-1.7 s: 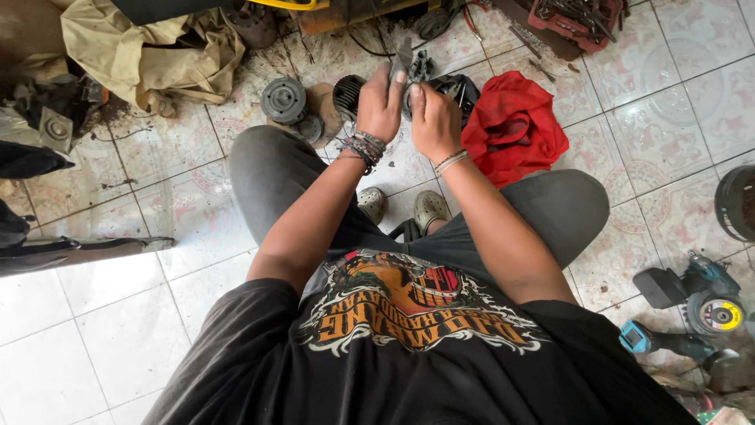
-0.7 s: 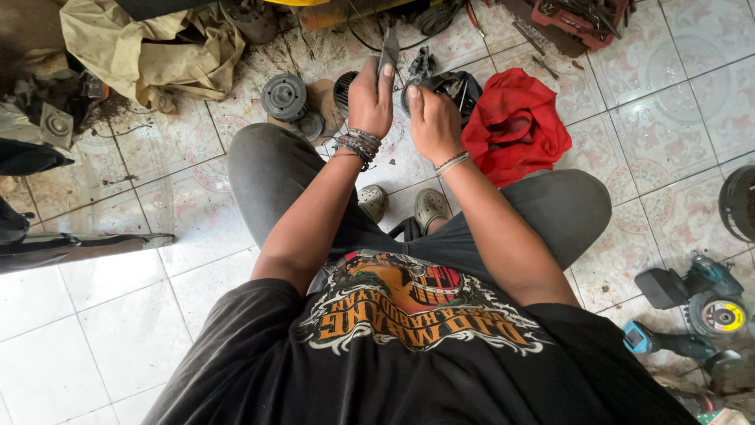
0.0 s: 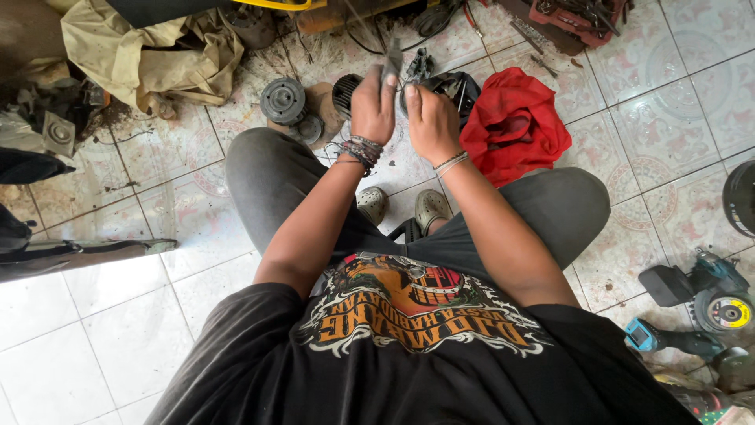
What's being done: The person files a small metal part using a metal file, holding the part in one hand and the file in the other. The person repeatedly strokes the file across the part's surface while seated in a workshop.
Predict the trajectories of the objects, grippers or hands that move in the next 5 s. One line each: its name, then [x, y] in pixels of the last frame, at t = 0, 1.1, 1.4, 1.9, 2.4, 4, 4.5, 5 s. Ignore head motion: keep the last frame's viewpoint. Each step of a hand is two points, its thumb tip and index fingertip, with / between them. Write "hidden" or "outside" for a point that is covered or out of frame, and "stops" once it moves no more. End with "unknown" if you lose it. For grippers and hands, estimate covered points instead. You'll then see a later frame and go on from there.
long metal file: [380, 50] [391, 50] [379, 52] [389, 53] [379, 52] [371, 47] [438, 60] [462, 41]
small grey metal part: [393, 59] [403, 64] [383, 55] [400, 64] [389, 59] [365, 38] [331, 41] [379, 36]
left hand: [391, 75]/[392, 78] [399, 79]/[396, 95] [383, 65]/[386, 77] [398, 79]/[395, 92] [385, 71]/[390, 83] [363, 54]/[367, 44] [314, 42]/[321, 17] [368, 24]/[375, 29]
right hand: [410, 88]/[412, 107] [410, 85]/[412, 97] [410, 89]/[417, 106] [408, 86]/[414, 100] [403, 86]/[409, 102] [413, 92]/[421, 113] [449, 94]/[457, 118] [461, 74]/[444, 82]

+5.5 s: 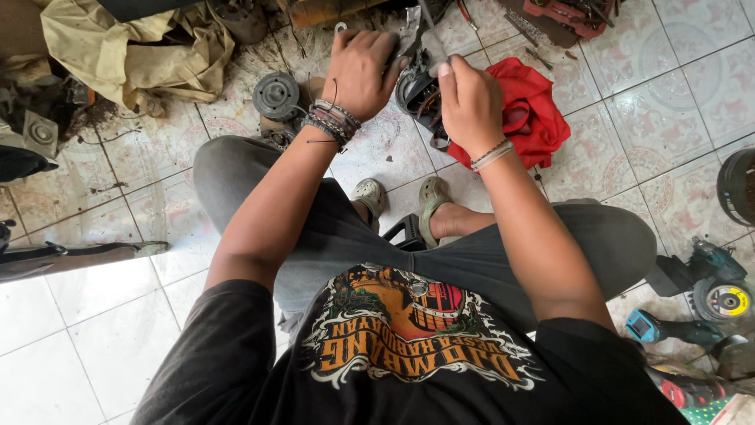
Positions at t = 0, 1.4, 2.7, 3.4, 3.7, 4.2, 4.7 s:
long metal file: [431, 26] outside outside outside outside outside outside
small grey metal part: [407, 35] [424, 46] outside outside outside outside outside
left hand: [407, 57]/[395, 53] [425, 69]/[424, 61] outside outside outside outside outside
right hand: [445, 64]/[443, 81] [439, 27]/[437, 35] [428, 9]/[427, 13] [420, 9]/outside [422, 8]/outside [417, 16]/outside [415, 16]/outside

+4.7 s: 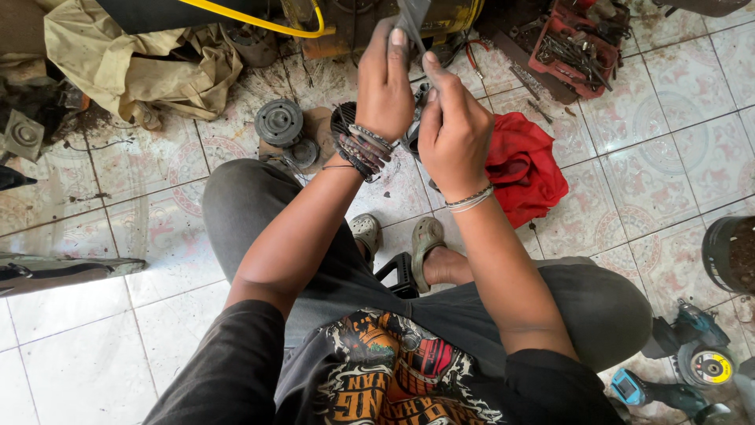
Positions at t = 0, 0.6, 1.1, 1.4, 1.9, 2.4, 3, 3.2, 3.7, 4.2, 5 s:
long metal file: [413, 29] [408, 35] [403, 38] [406, 36] [413, 37] [424, 37] [419, 38] [427, 36] [425, 34] outside [414, 18]
small grey metal part: [410, 17] [402, 20] [392, 23] [397, 23] [405, 26] [423, 36] [406, 26] [424, 36] [421, 31] [432, 31] [424, 21]
left hand: [395, 32]/[414, 35] [387, 31]/[404, 28] [381, 30]/[397, 28] [385, 32]/[402, 34] [394, 38]/[409, 43] [408, 48]/[419, 43] [399, 36]/[410, 33] [415, 53]/[422, 37] [414, 52]/[420, 37] [425, 62]/[424, 46] [415, 57]/[420, 45]

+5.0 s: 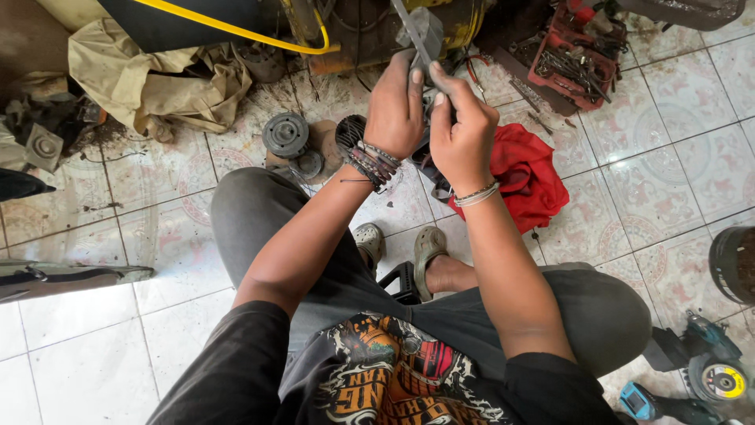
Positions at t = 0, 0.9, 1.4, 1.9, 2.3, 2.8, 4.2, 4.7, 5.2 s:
long metal file: [413, 32] [410, 52] [414, 53] [421, 58] [417, 57] [406, 60] [428, 52] outside [390, 3]
small grey metal part: [422, 35] [390, 33] [410, 46] [417, 53] [408, 51] [391, 45] [423, 50] [404, 34] [412, 28]
left hand: [415, 68]/[420, 57] [388, 44]/[400, 34] [401, 59]/[411, 50] [402, 59]/[416, 57] [395, 57]/[409, 58] [380, 47]/[392, 54] [407, 59]/[421, 57] [388, 56]/[402, 52] [398, 52]/[411, 44]
right hand: [445, 95]/[433, 73] [436, 103]/[427, 79] [437, 99]/[426, 74] [438, 98]/[427, 72] [436, 100]/[424, 74] [432, 104]/[418, 80] [441, 96]/[430, 70] [436, 105]/[421, 86] [441, 96]/[426, 76]

